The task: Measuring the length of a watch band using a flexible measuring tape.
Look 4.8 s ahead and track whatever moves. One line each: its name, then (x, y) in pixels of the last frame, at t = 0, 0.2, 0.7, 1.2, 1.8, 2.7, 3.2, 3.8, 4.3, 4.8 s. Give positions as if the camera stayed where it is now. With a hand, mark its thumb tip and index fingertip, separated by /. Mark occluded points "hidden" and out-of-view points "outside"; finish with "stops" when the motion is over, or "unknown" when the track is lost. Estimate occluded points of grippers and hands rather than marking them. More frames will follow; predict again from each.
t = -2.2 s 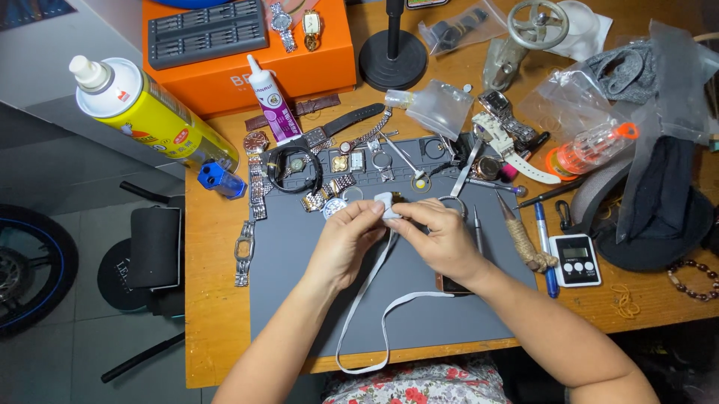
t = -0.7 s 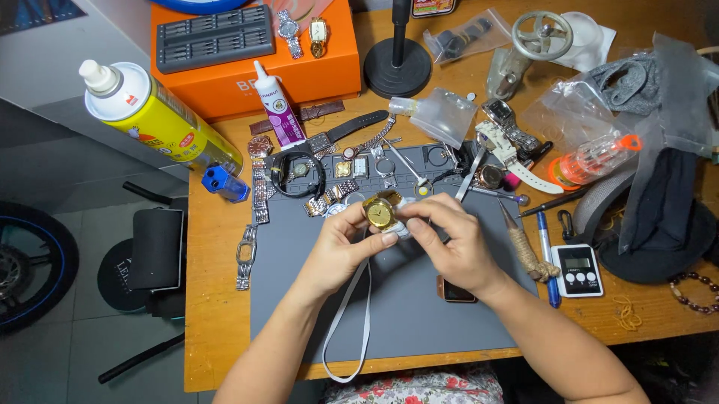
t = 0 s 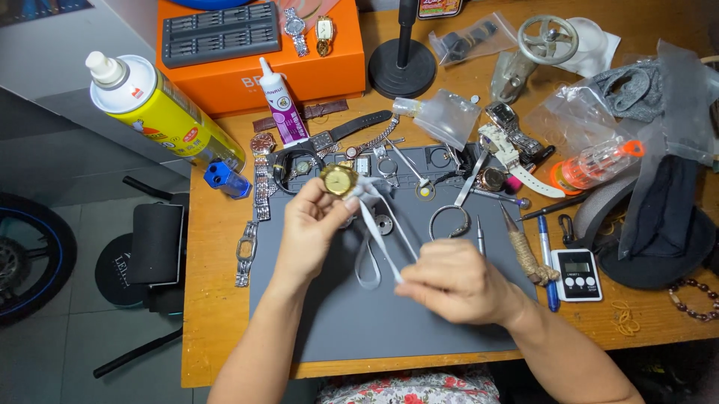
gold metal wristwatch: (343, 182) (298, 166) (358, 187) (389, 205) (344, 179) (355, 208) (384, 223) (389, 220) (402, 208) (409, 212)
white flat lace used as measuring tape: (382, 245) (347, 264) (349, 279) (346, 306) (370, 254) (336, 287) (335, 306) (338, 309) (341, 315) (344, 316)
left hand: (361, 194)/(350, 187) (303, 180)/(301, 160) (354, 198)/(356, 190) (397, 221)/(396, 211) (345, 192)/(350, 183) (346, 225)/(355, 211) (380, 242)/(391, 238) (386, 232)/(398, 225) (397, 231)/(404, 210) (391, 225)/(396, 216)
right hand: (399, 284)/(396, 286) (390, 371)/(390, 374) (417, 227)/(407, 233) (408, 224)/(399, 212) (384, 321)/(387, 319) (398, 292)/(399, 273) (414, 247)/(398, 229) (385, 262)/(397, 239) (418, 227)/(401, 237) (412, 227)/(398, 227)

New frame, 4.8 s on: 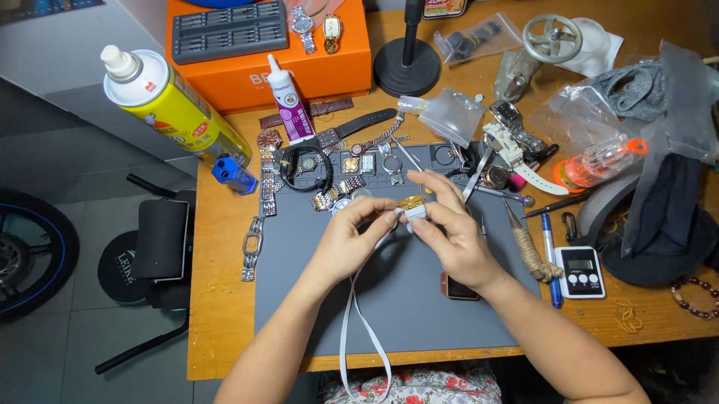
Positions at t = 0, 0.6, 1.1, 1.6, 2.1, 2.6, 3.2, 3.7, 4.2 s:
gold metal wristwatch: (412, 205) (435, 197) (401, 203) (385, 212) (399, 225) (403, 225) (399, 220) (399, 217) (405, 217)
white flat lace used as measuring tape: (347, 309) (366, 311) (368, 287) (367, 286) (366, 299) stops
left hand: (394, 219)/(399, 210) (418, 236)/(420, 227) (393, 209)/(397, 197) (374, 197)/(387, 186) (389, 214)/(400, 210) (396, 210)/(411, 205) (390, 202)/(399, 200) (386, 198)/(396, 198) (395, 202)/(404, 205)
right hand: (415, 220)/(401, 220) (458, 180)/(439, 174) (437, 192)/(407, 186) (440, 198)/(436, 190) (416, 216)/(410, 213) (409, 220)/(412, 218) (409, 221)/(409, 223) (410, 217)/(400, 211) (415, 217)/(410, 220)

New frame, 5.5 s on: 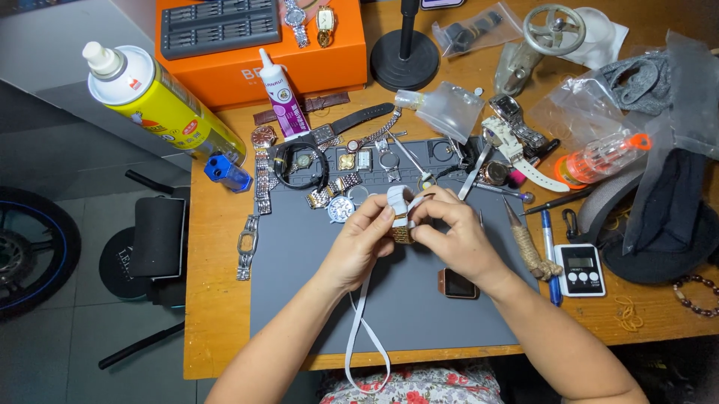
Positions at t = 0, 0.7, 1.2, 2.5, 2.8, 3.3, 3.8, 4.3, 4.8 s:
gold metal wristwatch: (400, 219) (393, 214) (391, 215) (447, 204) (468, 209) (400, 210) (406, 194) (442, 184) (429, 190)
white flat lace used as measuring tape: (362, 301) (366, 292) (364, 294) (393, 275) (442, 246) (395, 281) (399, 276) (391, 272) (396, 269)
left hand: (389, 208)/(404, 200) (382, 200)/(397, 193) (381, 200)/(395, 190) (412, 244)/(410, 247) (435, 263)/(428, 271) (401, 221)/(397, 206) (411, 232)/(402, 190) (407, 227)/(412, 224) (395, 222)/(386, 203)
right hand: (413, 233)/(414, 231) (406, 227)/(398, 213) (403, 230)/(399, 228) (477, 158)/(465, 147) (485, 163)/(461, 150) (421, 198)/(418, 168) (410, 216)/(407, 210) (419, 202)/(423, 189) (415, 221)/(412, 213)

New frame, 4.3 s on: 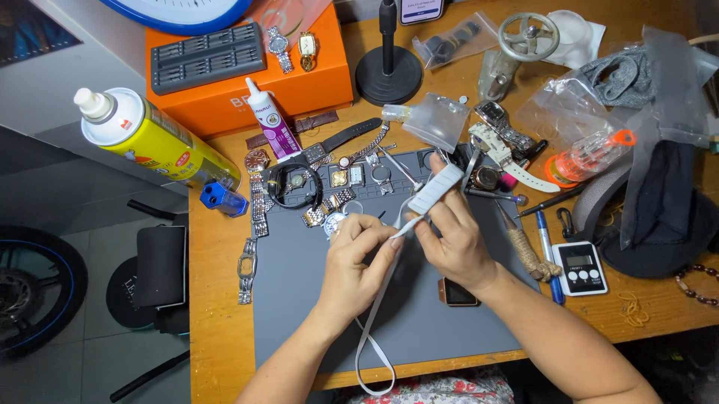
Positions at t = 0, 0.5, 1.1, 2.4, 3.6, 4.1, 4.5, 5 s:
gold metal wristwatch: (428, 195) (416, 202) (383, 221) (456, 162) (443, 169) (397, 220) (394, 222) (460, 151)
white flat lace used as measuring tape: (384, 286) (389, 283) (383, 288) (413, 237) (404, 255) (382, 282) (380, 283) (408, 249)
left hand: (397, 240)/(402, 237) (383, 238)/(374, 219) (384, 234)/(376, 190) (434, 332)/(419, 331) outside (384, 232)/(388, 212) (374, 228)/(376, 231) outside
right hand: (407, 215)/(410, 202) (404, 234)/(400, 227) (397, 248)/(393, 201) (488, 177)/(473, 121) (496, 180)/(451, 130) (452, 238)/(394, 187) (437, 248)/(387, 190) (506, 170)/(471, 114)

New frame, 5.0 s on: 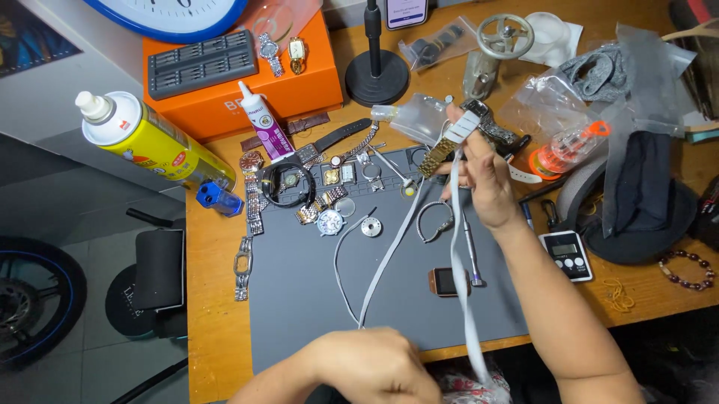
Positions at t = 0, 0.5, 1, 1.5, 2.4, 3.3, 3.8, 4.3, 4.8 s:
gold metal wristwatch: (447, 146) (385, 222) (384, 204) (428, 166) (383, 215) (409, 209) (415, 202) (471, 147) (392, 221)
white flat lace used as measuring tape: (398, 240) (367, 283) (368, 277) (391, 239) (369, 282) (404, 258) (408, 244) (391, 230) (373, 290)
left hand: (417, 402)/(399, 398) (384, 229)/(371, 203) (369, 224)/(367, 229) (417, 341)/(408, 346) (382, 233)/(383, 224) (402, 241)/(397, 243) (404, 263)/(405, 252) (125, 354)/(201, 368) (397, 244)/(387, 205)
right hand: (490, 161)/(458, 111) (427, 252)/(378, 198) (406, 250)/(377, 183) (473, 183)/(433, 130) (406, 246)/(367, 201) (406, 199)/(399, 178) (420, 183)/(407, 163) (469, 146)/(473, 113) (385, 218)/(376, 196)

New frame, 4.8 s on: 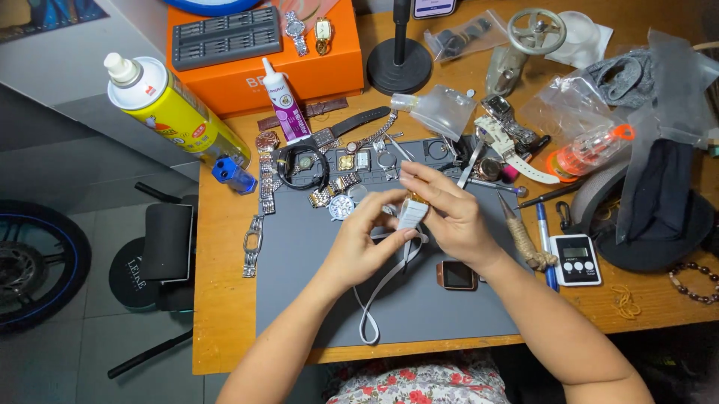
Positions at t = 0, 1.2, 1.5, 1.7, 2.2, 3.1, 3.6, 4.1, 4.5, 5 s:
gold metal wristwatch: (413, 209) (405, 218) (417, 203) (421, 193) (506, 133) (380, 193) (385, 190) (383, 192) (376, 177) (397, 186)
white flat lace used as measuring tape: (389, 276) (392, 272) (397, 268) (399, 266) (423, 222) (406, 261) (397, 254) (395, 252) (403, 247) (399, 258)
left hand: (416, 232)/(409, 192) (415, 239)/(412, 231) (399, 218)/(408, 214) (400, 227)/(401, 224) (328, 307)/(335, 320) (384, 216)/(391, 191) (388, 213)/(393, 181) (385, 212)/(392, 183) (381, 203)/(385, 170) (398, 220)/(401, 189)
right hand: (406, 205)/(399, 182) (403, 216)/(388, 195) (417, 201)/(406, 177) (424, 189)/(417, 164) (512, 131)/(518, 106) (446, 45)/outside (454, 5)/outside (456, 2)/outside (439, 27)/outside (417, 196)/(376, 173)

